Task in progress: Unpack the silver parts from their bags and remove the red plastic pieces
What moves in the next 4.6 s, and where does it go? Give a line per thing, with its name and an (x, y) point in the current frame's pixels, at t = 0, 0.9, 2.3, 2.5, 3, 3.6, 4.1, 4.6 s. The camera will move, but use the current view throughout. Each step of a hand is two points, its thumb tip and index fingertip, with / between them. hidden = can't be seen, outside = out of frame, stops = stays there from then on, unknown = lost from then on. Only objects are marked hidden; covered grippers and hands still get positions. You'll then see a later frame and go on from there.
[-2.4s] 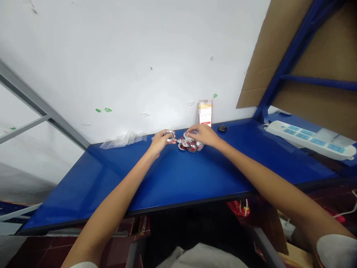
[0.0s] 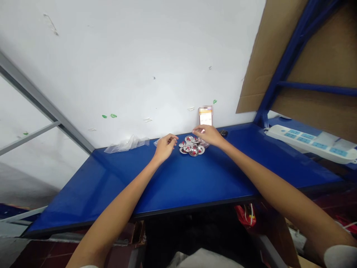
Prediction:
clear plastic bag: (201, 141) (187, 137) (182, 138) (180, 138) (182, 138) (185, 139) (182, 140) (156, 127)
left hand: (176, 141)/(179, 140) (184, 139)/(184, 138) (181, 138)/(181, 138) (182, 140)/(181, 139) (184, 141)/(180, 141) (183, 143)/(184, 141) (183, 140)/(180, 142) (155, 128)/(156, 129)
right hand: (193, 132)/(193, 133) (190, 138)/(191, 132) (184, 138)/(186, 130) (183, 139)/(185, 133) (183, 137)/(184, 137) (182, 136)/(184, 138) (184, 135)/(184, 135) (188, 139)/(183, 136)

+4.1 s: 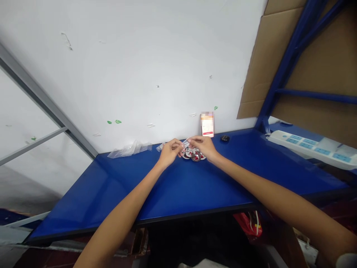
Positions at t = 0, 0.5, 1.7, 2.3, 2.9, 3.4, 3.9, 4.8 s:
clear plastic bag: (185, 145) (159, 133) (146, 146) hidden hidden hidden hidden hidden
clear plastic bag: (160, 147) (160, 147) (160, 147) (160, 145) (168, 138) (180, 143) stops
round silver part: hidden (162, 148) (162, 148) (162, 145) (169, 138) (181, 143) (180, 144) (183, 148)
left hand: (186, 145)/(183, 147) (158, 134)/(159, 134) (148, 138)/(149, 138) (161, 144)/(161, 147) (172, 140)/(169, 140) (184, 143)/(179, 142) (179, 139)/(176, 141) (179, 139)/(177, 141)
right hand: (187, 140)/(187, 140) (190, 144)/(186, 141) (192, 145)/(187, 146) (191, 146)/(186, 146) (186, 148)/(183, 147) (183, 144)/(183, 144) stops

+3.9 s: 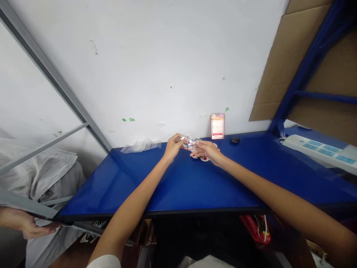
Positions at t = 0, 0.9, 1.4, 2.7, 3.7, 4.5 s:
clear plastic bag: (189, 143) (191, 143) (189, 145) (128, 149) hidden hidden
round silver part: (190, 143) (193, 147) (190, 149) (193, 151) (199, 148) hidden
left hand: (189, 138)/(185, 140) (189, 138)/(187, 140) (186, 136)/(188, 137) (141, 147)/(143, 145) (189, 144)/(189, 146) (180, 147)/(183, 143)
right hand: (194, 141)/(192, 145) (195, 143)/(191, 144) (190, 151)/(185, 151) (191, 151)/(191, 152) (193, 144)/(196, 146) (202, 156)/(193, 150)

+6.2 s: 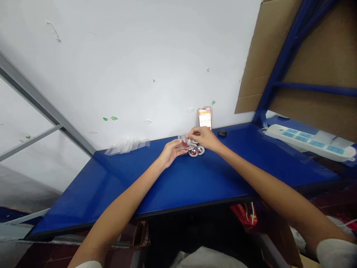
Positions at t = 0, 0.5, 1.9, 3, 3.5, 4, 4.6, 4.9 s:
clear plastic bag: (185, 141) (188, 136) (203, 155) (207, 151) (207, 152) (190, 139) (182, 136) (181, 137)
left hand: (182, 141)/(183, 141) (181, 139)/(183, 139) (186, 146)/(187, 146) (174, 143)/(180, 139) (176, 145)/(179, 139) (180, 139)/(183, 139) (177, 136)/(181, 136) (180, 138)/(181, 138)
right hand: (185, 136)/(189, 139) (188, 130)/(191, 133) (185, 145)/(179, 142) (193, 139)/(191, 139) (192, 140)/(192, 141) (194, 137)/(188, 130) (186, 136)/(187, 132) (184, 137)/(186, 134)

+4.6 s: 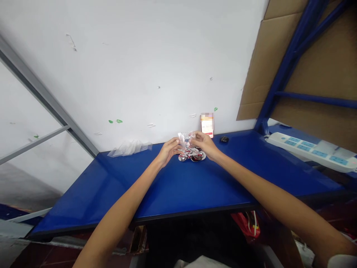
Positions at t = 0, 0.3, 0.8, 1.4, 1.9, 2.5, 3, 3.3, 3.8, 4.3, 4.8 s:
clear plastic bag: (185, 141) (184, 142) (182, 143) (184, 145) (184, 144) (182, 147) (150, 140) (141, 147) hidden hidden hidden
left hand: (179, 141)/(184, 140) (183, 142)/(184, 143) (178, 138)/(178, 142) (184, 147)/(183, 145) (185, 146)/(182, 145) (177, 142)/(181, 142) (149, 138)/(152, 135) (144, 147)/(145, 145) (163, 147)/(168, 147) (176, 150)/(177, 152) (173, 148)/(171, 149)
right hand: (188, 141)/(189, 137) (186, 142)/(189, 139) (184, 142)/(185, 143) (182, 144)/(181, 146) (186, 141)/(183, 142) (186, 144)/(184, 143) (190, 148)/(185, 140) (191, 146)/(185, 143) (190, 146)/(186, 148) stops

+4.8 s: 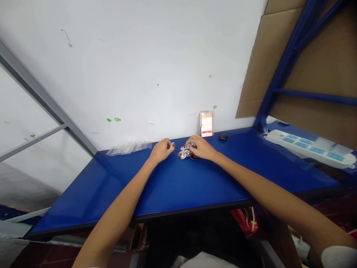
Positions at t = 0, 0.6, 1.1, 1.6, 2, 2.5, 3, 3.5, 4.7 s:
left hand: (173, 146)/(170, 147) (174, 146)/(174, 146) (174, 147)/(176, 147) (177, 146)/(179, 148) (186, 152)/(184, 149) (184, 151)/(184, 149) (184, 151)/(184, 151) (175, 145)/(176, 146) (173, 143)/(174, 144)
right hand: (190, 146)/(185, 147) (188, 152)/(185, 152) (187, 154)/(184, 154) (186, 146)/(185, 147) (186, 148)/(184, 149) (184, 149)/(184, 150) (183, 148)/(183, 149) (190, 140)/(189, 141) (210, 116)/(214, 111)

